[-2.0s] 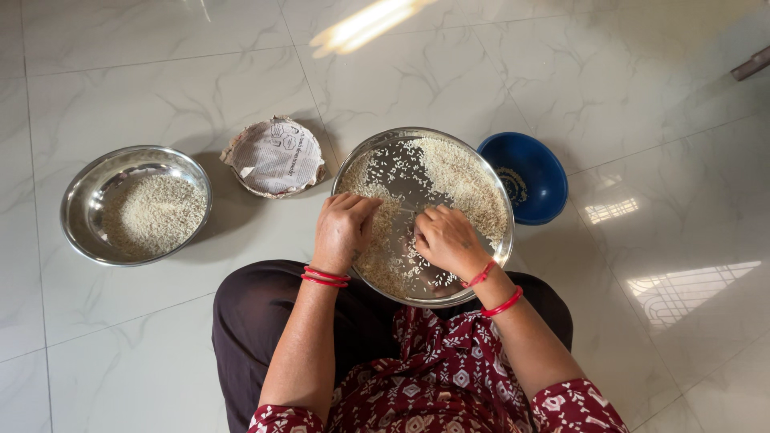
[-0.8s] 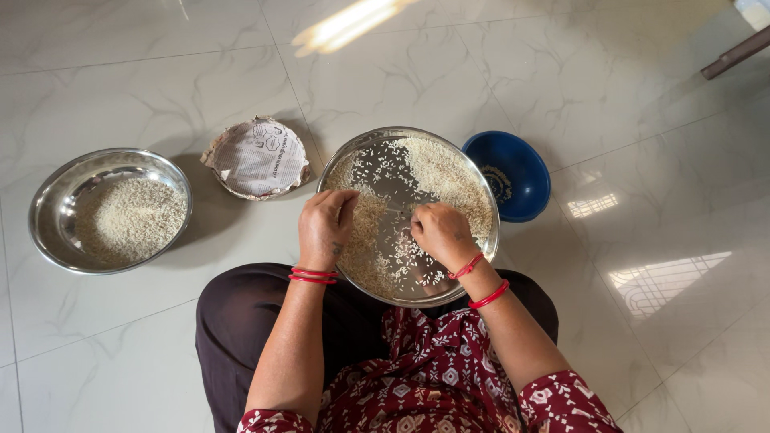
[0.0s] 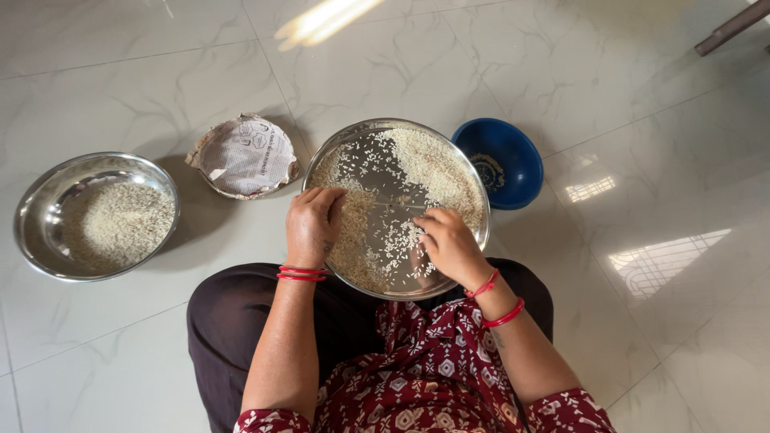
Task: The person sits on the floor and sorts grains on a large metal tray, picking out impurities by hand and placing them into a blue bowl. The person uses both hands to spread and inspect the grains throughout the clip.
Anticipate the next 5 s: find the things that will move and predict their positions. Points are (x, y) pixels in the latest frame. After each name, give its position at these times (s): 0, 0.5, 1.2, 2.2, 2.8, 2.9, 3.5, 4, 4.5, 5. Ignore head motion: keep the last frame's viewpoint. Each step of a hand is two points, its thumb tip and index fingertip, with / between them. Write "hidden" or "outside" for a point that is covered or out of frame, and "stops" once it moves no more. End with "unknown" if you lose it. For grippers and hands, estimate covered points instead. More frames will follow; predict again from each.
right hand: (420, 234)/(415, 220) (434, 226)/(431, 226) (439, 240)/(433, 241) (455, 214)/(461, 214) (457, 232)/(447, 224) (449, 236)/(440, 225) (419, 263)/(401, 269) (418, 264)/(404, 265) (426, 250)/(414, 238) (461, 236)/(450, 228)

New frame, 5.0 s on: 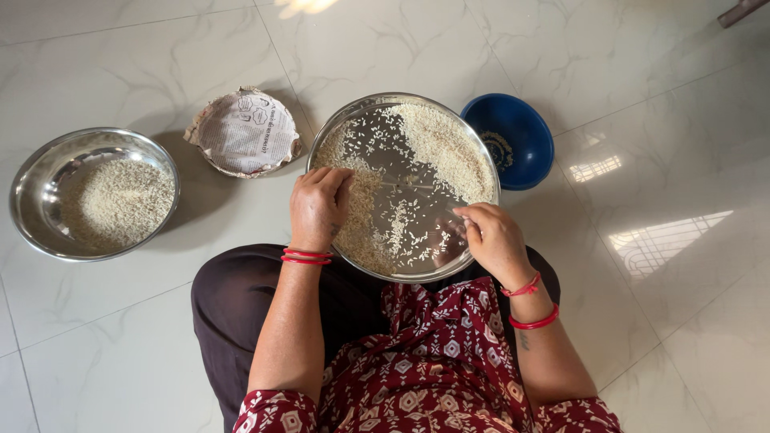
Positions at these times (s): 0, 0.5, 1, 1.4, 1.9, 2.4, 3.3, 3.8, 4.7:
right hand: (470, 221)/(459, 213) (453, 239)/(440, 228) (453, 220)/(437, 210) (441, 205)/(430, 191) (463, 194)/(449, 178) (460, 209)/(440, 193) (409, 222)/(399, 221) (412, 227)/(408, 227) (403, 222)/(404, 220)

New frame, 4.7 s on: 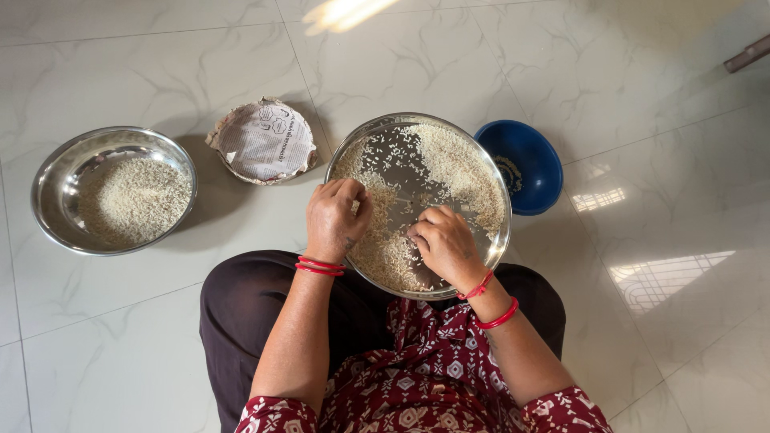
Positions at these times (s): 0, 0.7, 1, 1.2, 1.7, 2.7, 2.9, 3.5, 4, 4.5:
left hand: (366, 194)/(358, 199) (362, 187)/(352, 190) (366, 187)/(353, 193) (367, 189)/(354, 197) (369, 192)/(357, 196) (334, 178)/(322, 153) (345, 180)/(342, 157) stops
right hand: (413, 237)/(414, 236) (543, 174)/(548, 174) (473, 217)/(467, 214) (471, 222)/(461, 214) (455, 212)/(444, 198) (435, 239)/(414, 232) (438, 234)/(421, 225) (448, 273)/(433, 292) (440, 244)/(423, 258) (446, 256)/(428, 275)

